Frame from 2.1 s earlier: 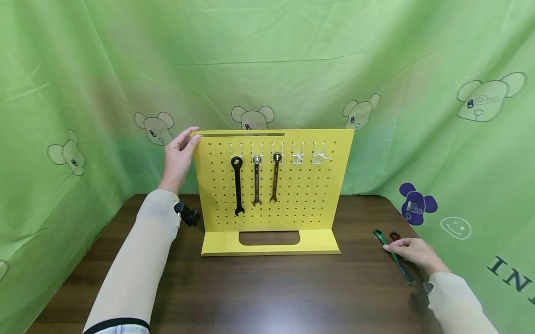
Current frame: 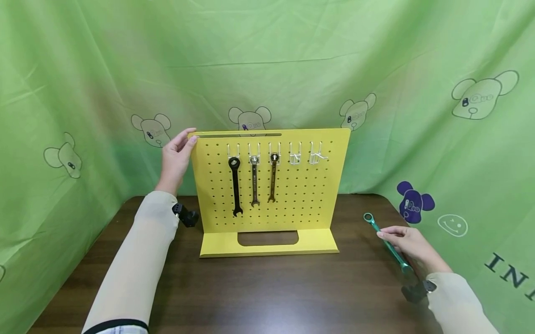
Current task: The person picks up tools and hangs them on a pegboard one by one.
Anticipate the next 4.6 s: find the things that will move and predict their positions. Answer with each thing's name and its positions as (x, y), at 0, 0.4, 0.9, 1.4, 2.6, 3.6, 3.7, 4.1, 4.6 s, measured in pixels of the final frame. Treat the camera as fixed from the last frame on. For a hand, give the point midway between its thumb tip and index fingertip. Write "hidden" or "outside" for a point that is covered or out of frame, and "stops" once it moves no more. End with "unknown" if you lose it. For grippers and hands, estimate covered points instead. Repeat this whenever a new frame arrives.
green combination wrench: (388, 242) (377, 229) (358, 216) (331, 200) (303, 186) (293, 181) stops
right hand: (390, 236) (383, 221) (365, 207) (340, 192) (315, 179) (312, 181) (312, 183) (321, 192) (347, 207)

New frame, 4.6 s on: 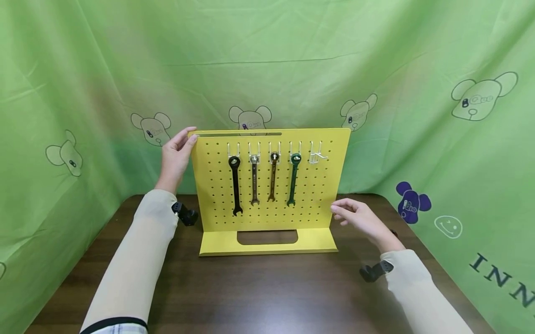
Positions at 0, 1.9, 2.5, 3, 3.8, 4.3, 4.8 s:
red combination wrench: hidden (408, 258) (408, 257) (403, 252) (395, 243) (376, 218) (355, 196)
right hand: (346, 207) (412, 249) (413, 248) unknown

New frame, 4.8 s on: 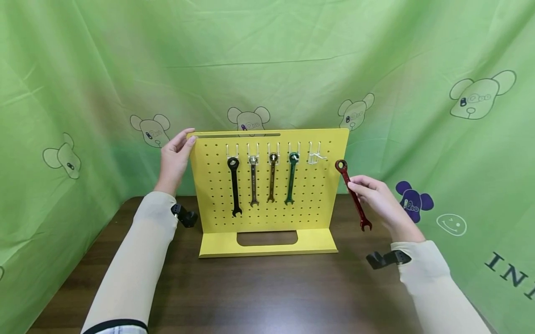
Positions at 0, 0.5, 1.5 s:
red combination wrench: (354, 196) (338, 189) (317, 185)
right hand: (360, 183) (346, 177) (331, 177)

